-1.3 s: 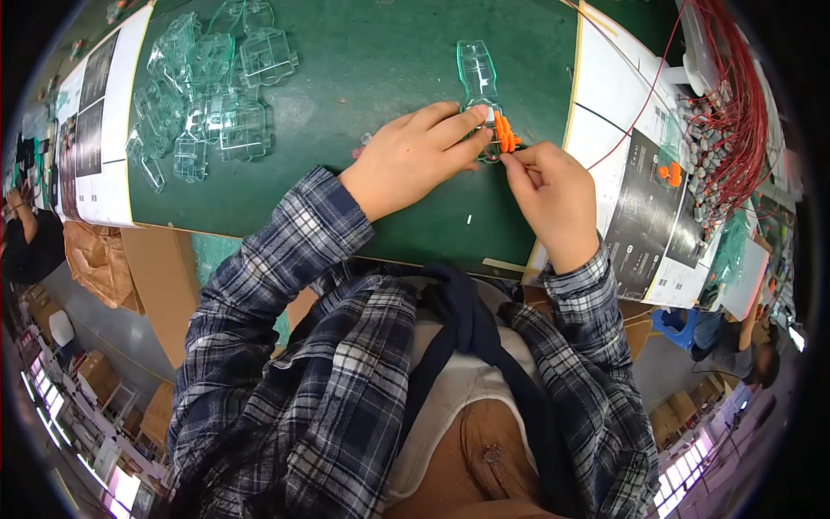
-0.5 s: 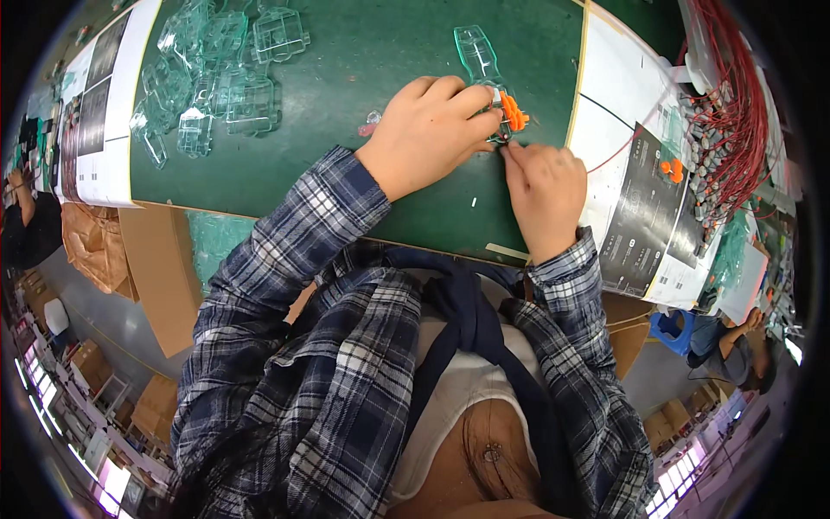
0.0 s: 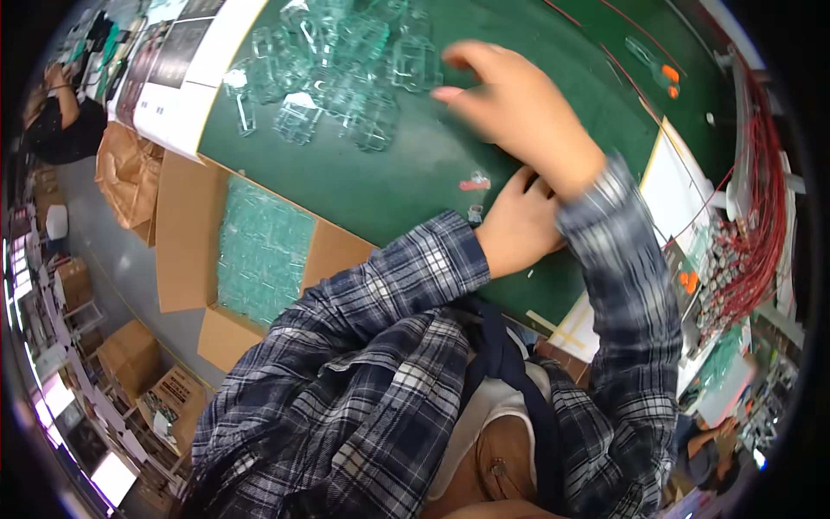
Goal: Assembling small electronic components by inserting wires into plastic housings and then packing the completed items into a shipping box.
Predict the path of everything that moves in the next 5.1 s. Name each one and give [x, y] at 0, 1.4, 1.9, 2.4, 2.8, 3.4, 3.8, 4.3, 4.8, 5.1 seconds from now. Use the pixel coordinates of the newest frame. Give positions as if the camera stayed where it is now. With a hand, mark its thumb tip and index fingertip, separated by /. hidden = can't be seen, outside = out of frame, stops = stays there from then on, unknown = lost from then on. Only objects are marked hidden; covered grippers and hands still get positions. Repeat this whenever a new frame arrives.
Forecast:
clear green housing with orange gears: hidden [577, 184] [599, 178] outside outside outside outside hidden hidden hidden
clear green housing with orange gears: [652, 66] [652, 66] [652, 66] [652, 66] [693, 66] [587, 202] [578, 197] [574, 192] stops
clear green plastic cover: [414, 54] [579, 176] [607, 174] outside outside outside outside hidden hidden hidden
small motor with red and black wires: hidden [576, 194] [597, 183] outside outside outside hidden hidden hidden hidden
small motor with red and black wires: hidden hidden hidden hidden hidden [718, 280] [576, 217] [570, 249] [569, 197] [569, 194]
left hand: [573, 224]/[582, 200] [547, 226]/[549, 151] [563, 211]/[573, 164] outside [563, 4]/outside [549, 195]/[596, 200] [535, 232]/[561, 214] stops
right hand: [445, 97]/[453, 63] [546, 224]/[596, 177] [580, 194]/[595, 152] [648, 157]/[650, 155] [675, 241]/[684, 225] [705, 287]/[712, 271] [585, 213]/[581, 196] [578, 235]/[583, 227] [577, 206]/[582, 206] [582, 203]/[585, 198]

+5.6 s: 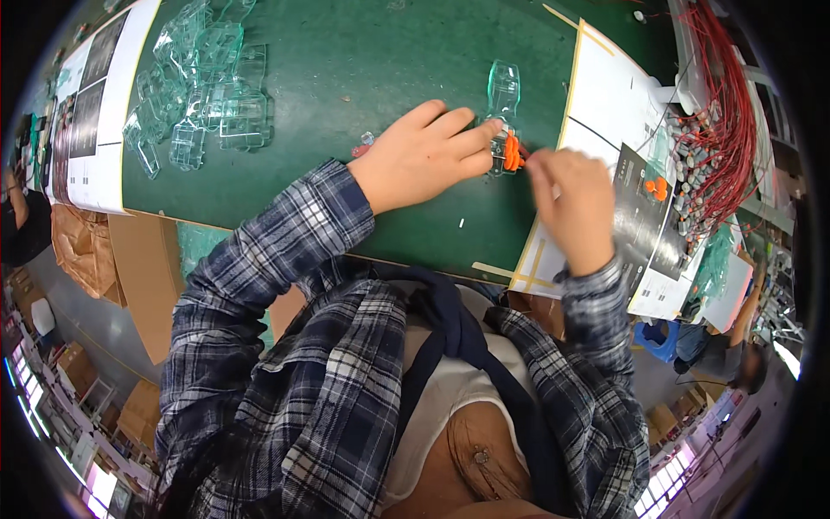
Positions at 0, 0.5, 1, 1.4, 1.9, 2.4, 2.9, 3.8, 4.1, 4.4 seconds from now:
clear green housing with orange gears: [503, 119] [502, 118] [501, 120] [496, 110] [463, 76] [483, 101] [500, 112] [514, 64] outside outside
clear green plastic cover: [245, 108] [245, 108] [245, 108] [245, 108] [245, 108] [501, 42] [504, 107] [518, 59] outside outside
small motor with red and black wires: [501, 130] [514, 135] [510, 136] [505, 132] [507, 130] [509, 128] [511, 126] [531, 61] outside outside
left hand: [466, 160]/[489, 141] [478, 164]/[501, 140] [480, 165]/[502, 143] [499, 163]/[497, 143] [500, 138]/[502, 111] [494, 163]/[500, 128] [483, 161]/[475, 83] [483, 124]/[479, 98] outside outside
right hand: [529, 166]/[536, 170] [521, 173]/[527, 171] [514, 183]/[514, 178] [517, 190]/[517, 170] [308, 124]/[302, 70] [495, 107]/[512, 24] [482, 168]/[515, 106] [476, 107]/[489, 50] [512, 52]/[506, 35] [620, 123]/[621, 104]

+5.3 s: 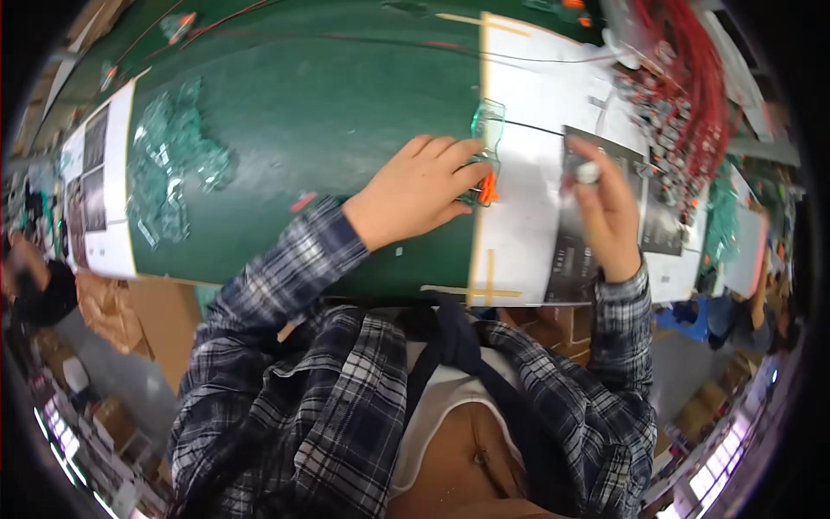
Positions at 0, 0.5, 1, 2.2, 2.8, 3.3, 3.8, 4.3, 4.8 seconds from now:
clear green housing with orange gears: [484, 156] [386, 147] [400, 142] [392, 134] [400, 108] [397, 130] [398, 140] [403, 140] [407, 136]
clear green plastic cover: [204, 158] [204, 158] [204, 158] [204, 158] [201, 141] [454, 112] [438, 126] [409, 130] [411, 126]
small motor with red and black wires: [585, 173] [388, 157] [410, 150] [397, 146] [403, 145] [407, 144] [411, 146] [413, 150] [418, 145]
left hand: [467, 205]/[490, 171] [393, 206]/[393, 177] [404, 191]/[409, 166] [424, 193]/[418, 166] [430, 165]/[427, 138] [427, 186]/[416, 162] [423, 191]/[403, 127] [413, 188]/[392, 124] [414, 186]/[393, 120]
right hand: [569, 188]/[565, 146] [409, 159]/[407, 144] [431, 202]/[438, 196] [447, 208]/[439, 193] [234, 183]/[216, 167] [473, 151]/[480, 106] [450, 177]/[467, 118] [411, 188]/[424, 135] [416, 189]/[426, 138]

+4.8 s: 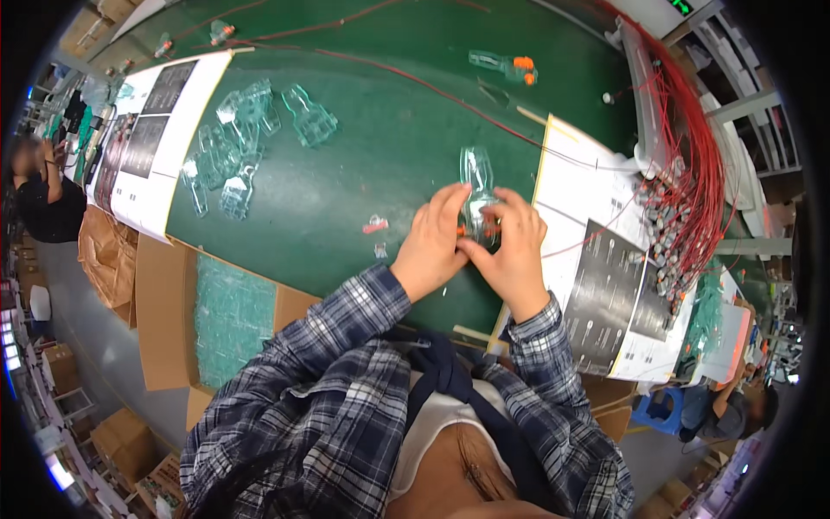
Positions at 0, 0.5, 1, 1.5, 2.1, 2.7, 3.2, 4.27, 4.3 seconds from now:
clear green housing with orange gears: [479, 201] [469, 196] [474, 193] [479, 196] [499, 230] [318, 9] [203, 44] stops
clear green housing with orange gears: [504, 65] [504, 65] [504, 65] [504, 65] [504, 65] [504, 65] [470, 12] [460, 188] [462, 188]
clear green plastic cover: [480, 195] [468, 192] [473, 188] [478, 192] [502, 231] [315, 7] [202, 42] stops
small motor with red and black wires: [479, 211] [474, 208] [478, 205] [483, 204] [492, 226] [319, 23] [310, 32] hidden hidden
left hand: [461, 245]/[464, 186] [461, 242]/[462, 188] [458, 242]/[460, 187] [476, 255]/[464, 187] [478, 263]/[475, 226] [321, 25]/[303, 35] [432, 55]/[429, 21] [449, 237]/[461, 208] [447, 238]/[459, 209]
right hand: [464, 247]/[485, 208] [461, 247]/[482, 194] [461, 245]/[487, 198] [467, 224]/[495, 191] [481, 249]/[501, 192] [542, 221]/[541, 209] [553, 219]/[549, 200] [480, 206]/[478, 186] [474, 209]/[471, 191]

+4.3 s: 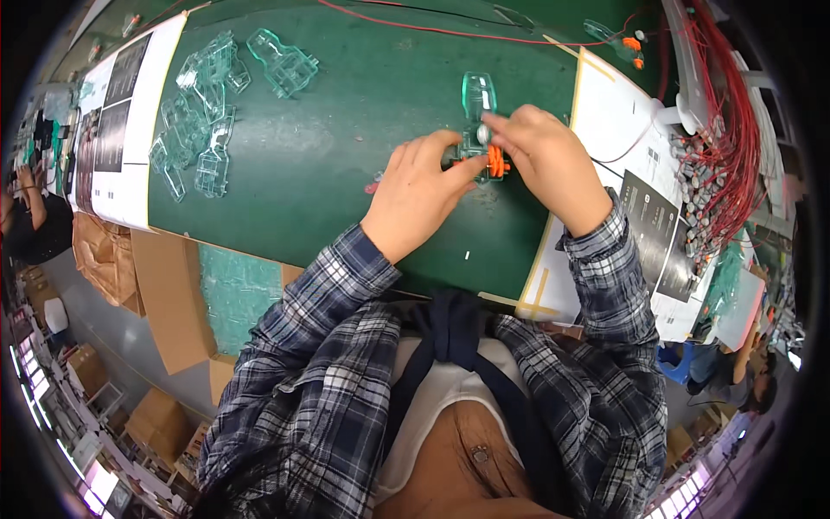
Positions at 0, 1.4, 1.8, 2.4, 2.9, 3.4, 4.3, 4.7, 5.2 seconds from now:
clear green housing with orange gears: [481, 130] [473, 125] [477, 126] [461, 131] [447, 135] [448, 145] [493, 151] outside outside
clear green housing with orange gears: [615, 42] [615, 42] [615, 42] [615, 42] [615, 42] [615, 42] [615, 42] [615, 42] outside
clear green plastic cover: [283, 62] [283, 62] [283, 62] [261, 74] [499, 95] [518, 137] [498, 146] outside outside
small motor with red and black wires: [484, 134] [474, 139] [478, 139] [455, 144] [434, 149] [449, 154] [489, 158] outside outside
left hand: [465, 187]/[479, 154] [467, 179]/[485, 148] [473, 181]/[484, 149] [489, 189]/[486, 161] [473, 193]/[478, 140] [467, 197]/[449, 117] [479, 195]/[471, 144] outside outside
right hand: [496, 153]/[491, 131] [489, 182]/[495, 176] [506, 188]/[509, 178] [304, 94]/[293, 60] [536, 116]/[535, 82] [515, 176]/[532, 128] [477, 183]/[500, 107] [529, 105]/[525, 100] [626, 23]/[628, 19]

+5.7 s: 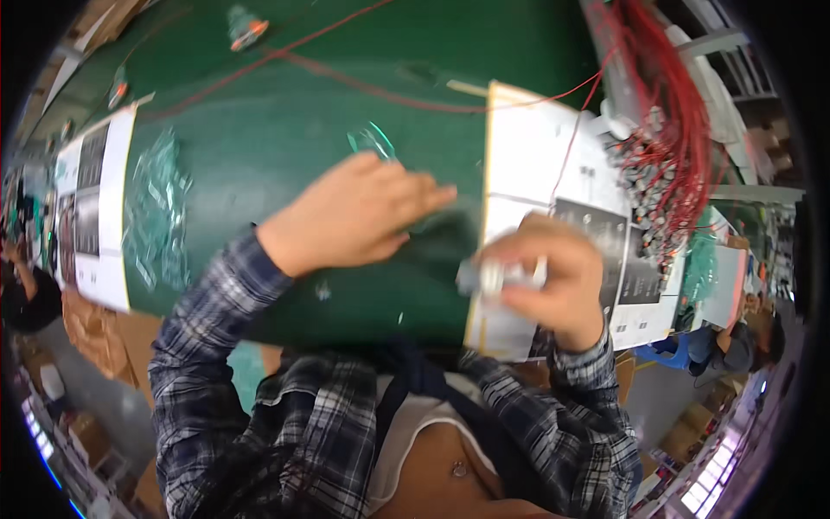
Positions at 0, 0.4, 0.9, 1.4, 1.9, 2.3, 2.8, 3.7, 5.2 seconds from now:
clear green housing with orange gears: [386, 166] [378, 218] [384, 218] [390, 214] [381, 209] [382, 216] [359, 211] [370, 213] [369, 240]
clear green plastic cover: hidden [158, 164] [158, 164] [158, 164] hidden hidden hidden [445, 159] [372, 218]
small motor with red and black wires: [482, 276] [385, 214] [397, 216] [402, 213] [398, 213] [404, 210] hidden hidden [388, 235]
left hand: [396, 224]/[448, 184] [381, 265]/[383, 234] [382, 254]/[386, 230] [389, 252]/[399, 228] [393, 251]/[402, 227] [394, 255]/[402, 231] [418, 237]/[413, 218] [419, 247]/[409, 206] [413, 284]/[405, 225]
right hand: [488, 286]/[480, 265] [408, 211]/[407, 197] [417, 216]/[427, 216] [426, 267]/[432, 269] [413, 256]/[415, 249] [430, 260]/[432, 246] [393, 263]/[378, 244] [439, 128]/[439, 100] [387, 263]/[391, 214]

